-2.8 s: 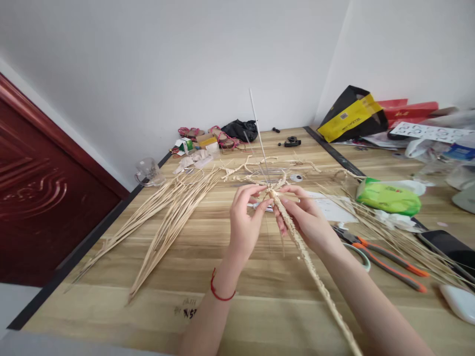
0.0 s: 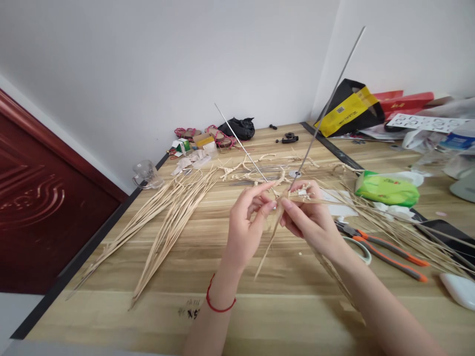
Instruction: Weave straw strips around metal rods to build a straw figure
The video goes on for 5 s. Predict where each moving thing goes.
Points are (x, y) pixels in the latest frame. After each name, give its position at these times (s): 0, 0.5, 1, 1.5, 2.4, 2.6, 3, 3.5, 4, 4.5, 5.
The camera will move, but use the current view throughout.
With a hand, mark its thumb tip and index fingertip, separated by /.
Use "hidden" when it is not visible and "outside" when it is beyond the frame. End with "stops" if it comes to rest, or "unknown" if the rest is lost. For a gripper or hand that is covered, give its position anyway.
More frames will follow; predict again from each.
straw-wrapped metal rod figure: (281, 201) (281, 199) (287, 199) (281, 196) (283, 196) (278, 196) (279, 198) (271, 198) (270, 205) stops
left hand: (274, 204)/(273, 183) (278, 206)/(270, 198) (285, 212)/(284, 210) (276, 202)/(269, 196) (274, 203)/(269, 204) (268, 199)/(264, 198) (272, 203)/(267, 201) (267, 199)/(272, 192) (270, 203)/(270, 202) (268, 197)/(269, 200) (262, 193)/(272, 191)
right hand: (283, 201)/(284, 195) (283, 195)/(288, 201) (284, 192)/(289, 206) (284, 191)/(282, 194) (286, 188)/(288, 198) (281, 195)/(283, 197) (280, 196)/(287, 204) (271, 205)/(274, 205) (268, 210)/(271, 210) (270, 211)/(272, 211) (271, 206)/(273, 203)

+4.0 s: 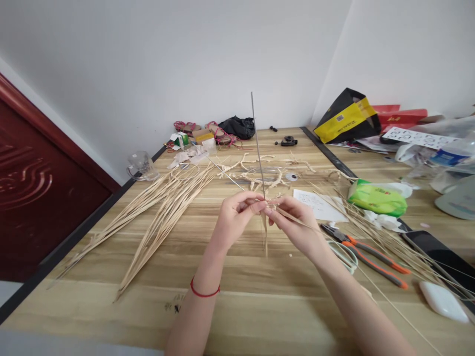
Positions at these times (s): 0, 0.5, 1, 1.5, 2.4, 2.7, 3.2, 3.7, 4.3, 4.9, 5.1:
straw-wrapped metal rod figure: (266, 205) (264, 204) (266, 202) (272, 204) (270, 202) (269, 201) (271, 205) (273, 199) (269, 198) (270, 189) (265, 189)
left hand: (266, 203)/(266, 202) (265, 197)/(265, 200) (259, 193)/(269, 191) (268, 202)/(278, 199) (264, 205)/(261, 205) (264, 203)/(261, 206) (268, 205)/(263, 206) (274, 203)/(269, 211) (266, 195)/(262, 200) (266, 194)/(267, 191) (260, 190)/(258, 185)
right hand: (263, 210)/(266, 210) (265, 211)/(267, 211) (267, 206)/(269, 203) (271, 210)/(275, 208) (273, 204)/(272, 204) (270, 207)/(272, 204) (272, 208)/(274, 207) (276, 199)/(280, 210) (274, 200)/(274, 199) (273, 203)/(274, 191) (273, 205)/(265, 196)

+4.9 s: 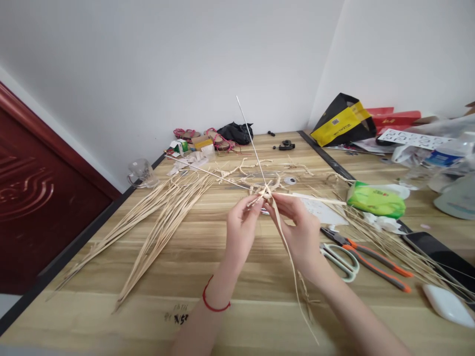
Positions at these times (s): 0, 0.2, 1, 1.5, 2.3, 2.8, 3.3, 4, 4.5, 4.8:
straw-wrapped metal rod figure: (266, 195) (262, 194) (277, 220) (274, 222) (278, 211) (277, 209) (276, 208) (276, 208) (277, 209) (280, 208)
left hand: (263, 200)/(264, 196) (257, 196)/(255, 190) (281, 214)/(276, 217) (279, 217)/(273, 220) (283, 219)/(277, 209) (281, 216)/(279, 210) (279, 214)/(277, 211) (282, 216)/(279, 209) (278, 214)/(279, 211) (280, 216)/(282, 213)
right hand: (269, 208)/(271, 196) (270, 210)/(262, 202) (284, 225)/(279, 230) (279, 222)/(278, 221) (287, 209)/(284, 210) (284, 211)/(282, 211) (284, 210)/(283, 209) (283, 207)/(284, 206) (290, 202)/(289, 202) (286, 196)/(294, 194)

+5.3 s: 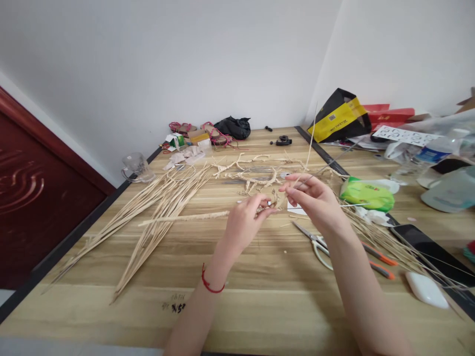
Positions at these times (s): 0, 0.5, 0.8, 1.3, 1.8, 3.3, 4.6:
straw-wrapped metal rod figure: (277, 202) (277, 206) (274, 205) (270, 220) (266, 228) stops
left hand: (276, 211)/(273, 203) (274, 214)/(272, 209) (275, 213)/(273, 215) (272, 230)/(270, 228) (267, 231)/(268, 232) stops
right hand: (287, 190)/(287, 179) (289, 190)/(290, 187) (276, 193)/(280, 190) (272, 219)/(275, 211) (268, 229)/(272, 214) (270, 226)/(282, 213) (266, 228)/(269, 231)

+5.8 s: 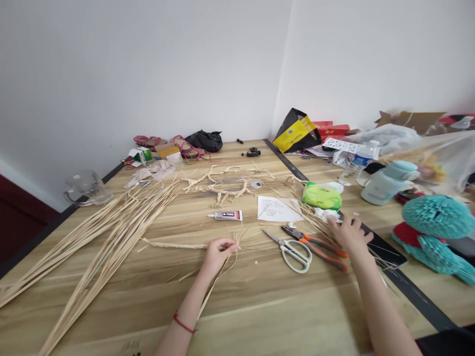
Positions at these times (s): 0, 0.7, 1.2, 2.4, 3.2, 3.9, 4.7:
right hand: (332, 220)/(343, 216) (233, 244)/(235, 248) (234, 245)/(241, 248) (237, 243)/(241, 243) (239, 242)/(238, 244) (236, 245)/(241, 248) (237, 243)/(240, 243)

